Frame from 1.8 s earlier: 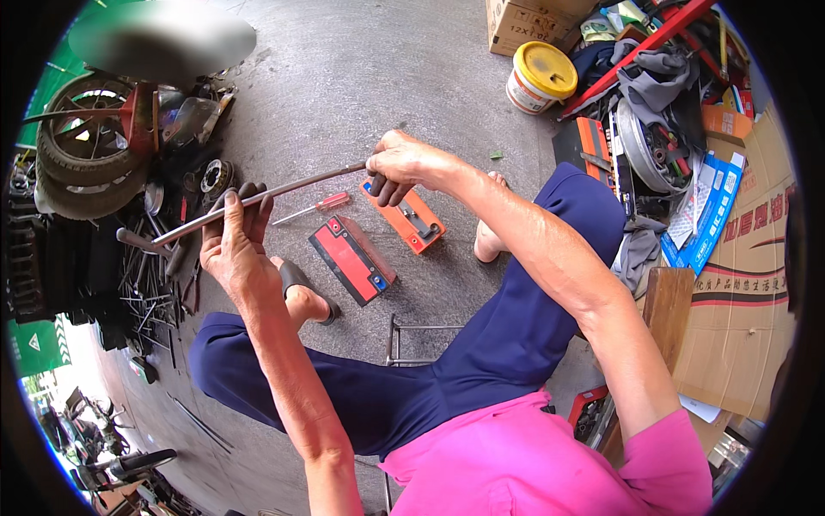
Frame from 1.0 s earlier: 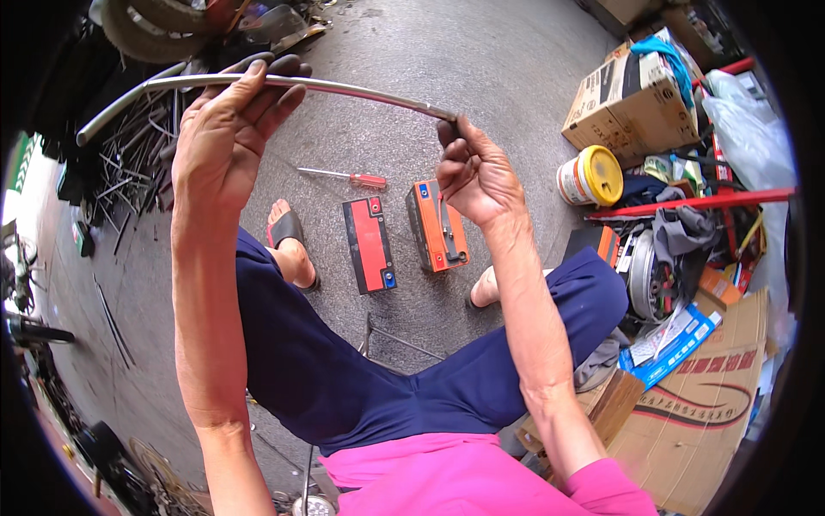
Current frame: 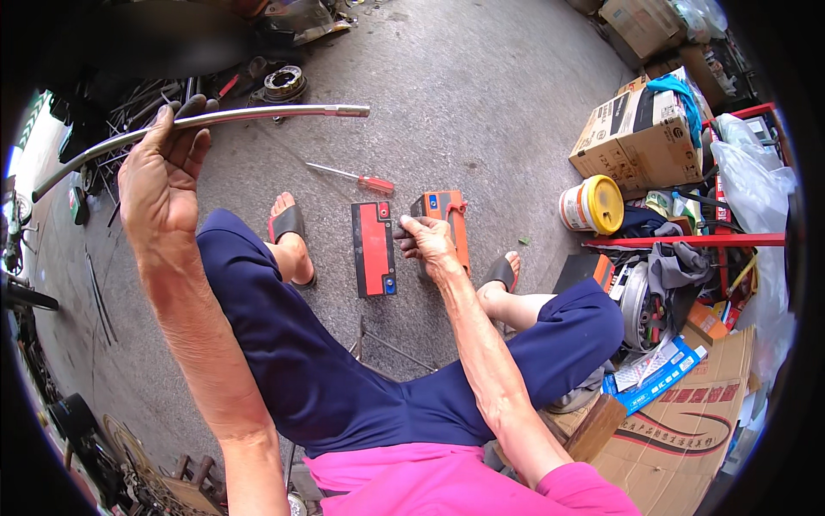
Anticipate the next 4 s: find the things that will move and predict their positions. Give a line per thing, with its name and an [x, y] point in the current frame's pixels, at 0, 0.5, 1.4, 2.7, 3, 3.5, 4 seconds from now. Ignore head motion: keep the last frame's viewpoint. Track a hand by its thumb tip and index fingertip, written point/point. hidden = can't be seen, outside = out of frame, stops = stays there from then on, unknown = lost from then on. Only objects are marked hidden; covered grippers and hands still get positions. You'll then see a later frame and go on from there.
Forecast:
metal T-handle socket wrench: [200, 120] [193, 128] [203, 129] [216, 128] [220, 124] [226, 126] [224, 132]
left hand: [162, 110]/[173, 105] [161, 116]/[172, 112] [174, 113]/[189, 107] [184, 107]/[199, 103] [189, 102]/[204, 98] stops
right hand: [402, 215]/[401, 226] [388, 211]/[385, 211] [387, 218]/[388, 217] [389, 216]/[390, 213] [389, 209]/[398, 211] [450, 244]/[455, 236] [459, 223]/[459, 219]

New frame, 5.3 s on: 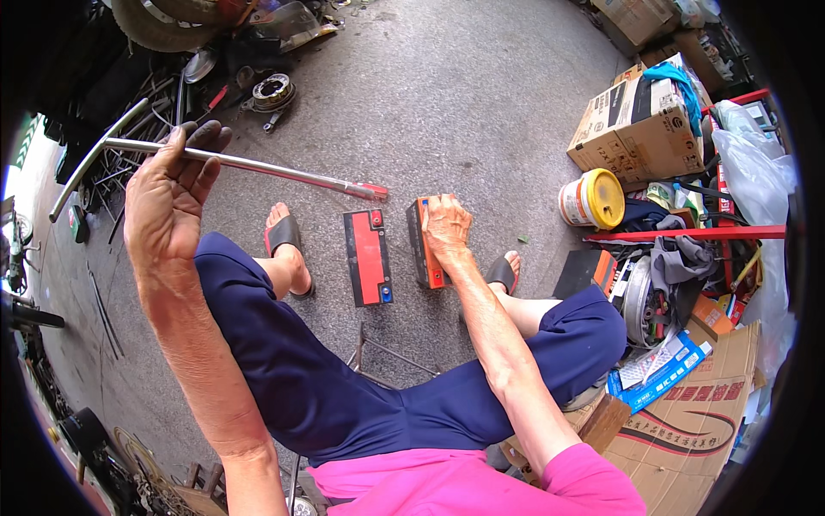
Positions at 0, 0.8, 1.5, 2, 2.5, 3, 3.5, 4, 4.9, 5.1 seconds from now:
metal T-handle socket wrench: [213, 157] [198, 148] [204, 159] [212, 168] [210, 167] [216, 167] [218, 168] [220, 169] stops
left hand: [174, 130]/[189, 123] [200, 128]/[212, 129] [196, 138]/[202, 139] [169, 139]/[188, 131] [168, 142]/[185, 131] [172, 141]/[188, 131] [172, 138]/[191, 133] [175, 140]/[192, 133] stops
right hand: [427, 208]/[431, 204] [434, 200]/[441, 199] [422, 203]/[429, 207] [457, 244]/[462, 245] [451, 255]/[454, 250] [435, 283]/[438, 281] [440, 276]/[441, 270] [439, 275]/[439, 271] [438, 275]/[442, 273] [439, 274]/[447, 277]

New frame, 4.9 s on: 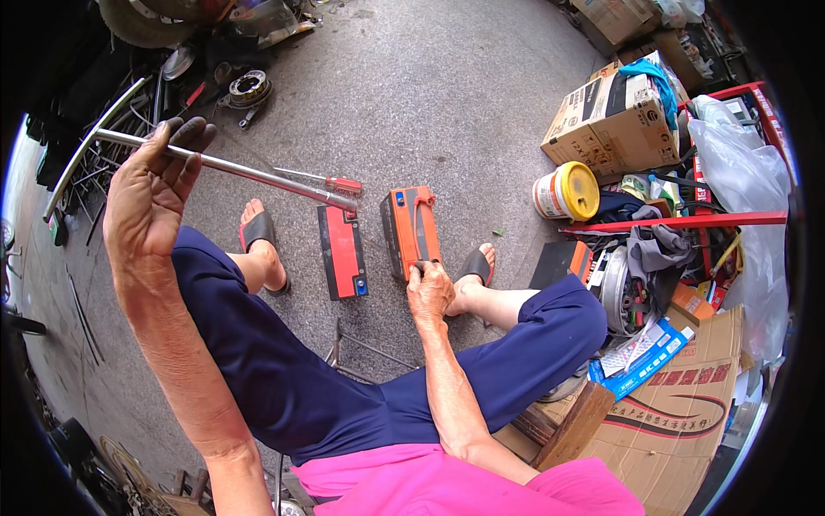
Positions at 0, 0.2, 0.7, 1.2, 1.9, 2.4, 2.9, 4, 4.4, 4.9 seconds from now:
metal T-handle socket wrench: [200, 159] [202, 159] [197, 157] [197, 153] [195, 155] [197, 156] [250, 110] [424, 182] [414, 171] [404, 159]
left hand: [158, 129]/[175, 121] [162, 128]/[177, 123] [174, 126]/[187, 121] [178, 123]/[188, 125] [177, 124]/[187, 127] [178, 125]/[187, 128] [263, 91]/[273, 97] [434, 198]/[430, 187] [404, 195]/[397, 188] [399, 188]/[393, 183]
right hand: [415, 268]/[418, 266] [416, 268]/[423, 270] [415, 266]/[425, 266] [419, 263]/[428, 267] [418, 265]/[430, 271] [416, 262]/[428, 270] [444, 220]/[457, 239] [453, 193]/[457, 168] [458, 171]/[463, 160] [429, 152]/[447, 154]

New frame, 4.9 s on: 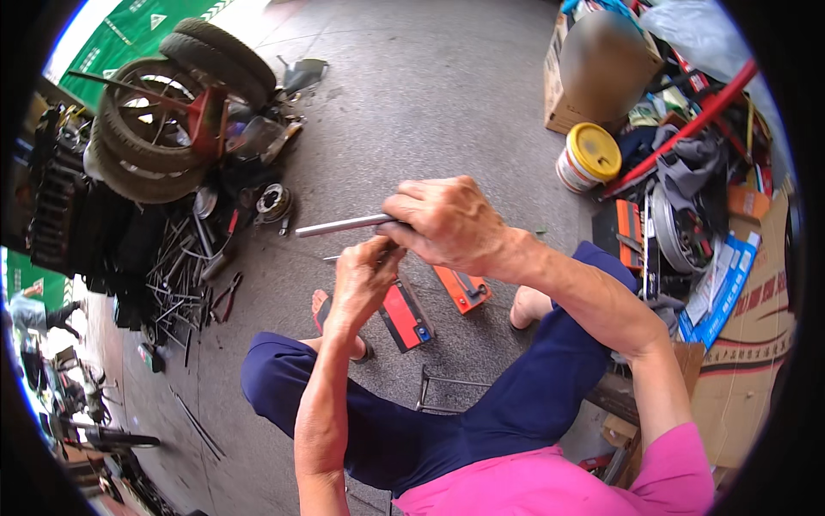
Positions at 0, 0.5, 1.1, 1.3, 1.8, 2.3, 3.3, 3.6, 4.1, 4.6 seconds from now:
metal T-handle socket wrench: [384, 232] [366, 237] [356, 249] [348, 259] [354, 259] [359, 258] [353, 255] [342, 259] [345, 265] [353, 262]
left hand: [401, 251]/[396, 248] [379, 251]/[372, 260] [373, 264]/[367, 278] [370, 269]/[365, 274] [387, 270]/[386, 264] [378, 260]/[379, 258] [368, 253]/[370, 255] [372, 271]/[371, 260] [367, 264]/[367, 266] [374, 261]/[376, 256]
right hand: [385, 228]/[403, 220] [361, 231]/[368, 220] [357, 253]/[359, 243] [357, 272]/[355, 261] [331, 243]/[327, 233] [377, 238]/[348, 218] [364, 231]/[372, 214] [358, 263]/[351, 247] [370, 248]/[362, 229] [364, 259]/[372, 244]

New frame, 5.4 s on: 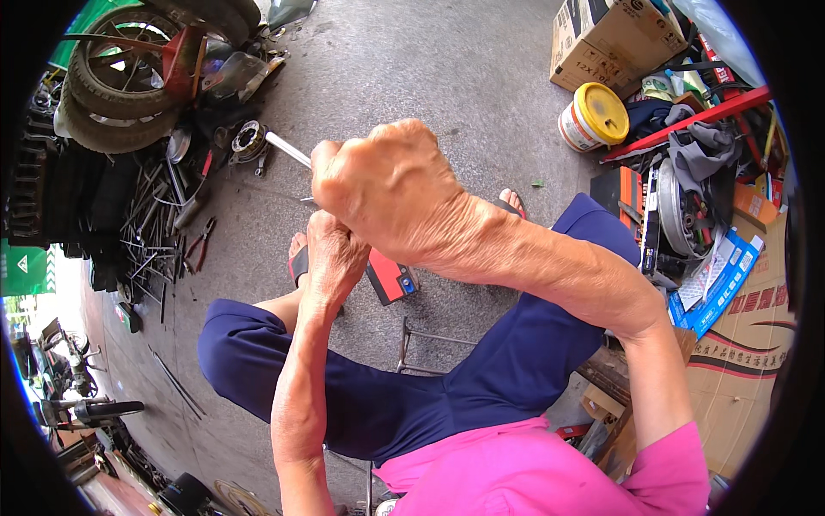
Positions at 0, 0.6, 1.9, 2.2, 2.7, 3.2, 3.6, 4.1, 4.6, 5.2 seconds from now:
metal T-handle socket wrench: [335, 191] [334, 198] [356, 209] [374, 200] [376, 162] [394, 149] [398, 150] [398, 150] [406, 148] [414, 133]
left hand: [369, 205]/[365, 205] [354, 210]/[356, 212] [381, 222]/[375, 226] [393, 203]/[382, 214] [421, 181]/[423, 178] [432, 171]/[428, 156] [432, 168]/[433, 160] [432, 178]/[424, 158] [433, 186]/[422, 163] [420, 159]/[415, 167]
right hand: [346, 183]/[349, 172] [344, 201]/[328, 190] [351, 189]/[358, 180] [369, 182]/[375, 173] [389, 146]/[388, 129] [408, 139]/[407, 126] [413, 140]/[409, 128] [408, 143]/[406, 132] [418, 152]/[420, 138] [422, 110]/[424, 92]

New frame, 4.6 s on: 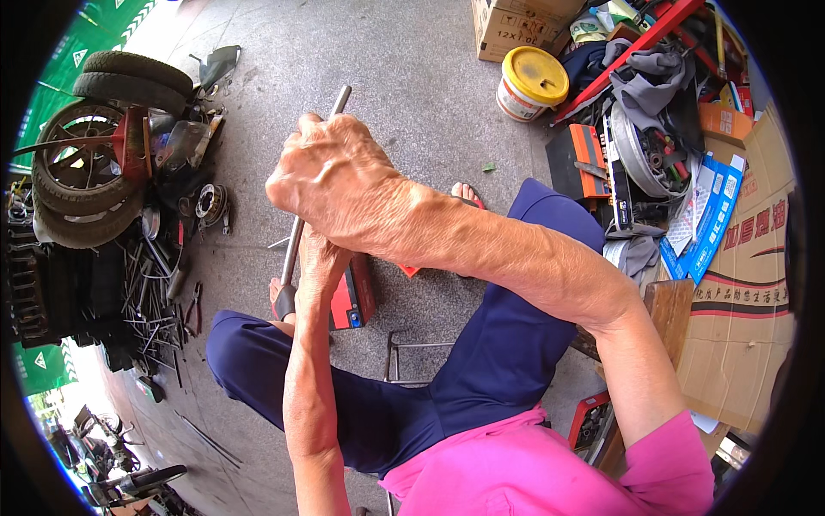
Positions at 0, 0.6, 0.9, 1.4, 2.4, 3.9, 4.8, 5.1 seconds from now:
metal T-handle socket wrench: [309, 191] [306, 178] [289, 184] [294, 185] [296, 204] [297, 191] [324, 201] [316, 202]
left hand: [354, 214]/[339, 194] [333, 193]/[333, 201] [334, 196]/[334, 203] [331, 198]/[328, 203] [331, 199]/[333, 195] [338, 201]/[337, 197] [344, 205]/[344, 203] [344, 213]/[340, 205]
right hand: [307, 198]/[306, 184] [283, 168]/[276, 153] [294, 184]/[275, 168] [293, 202]/[292, 193] [301, 180]/[293, 165] [301, 198]/[301, 187] [313, 204]/[302, 188] [313, 200]/[307, 189]

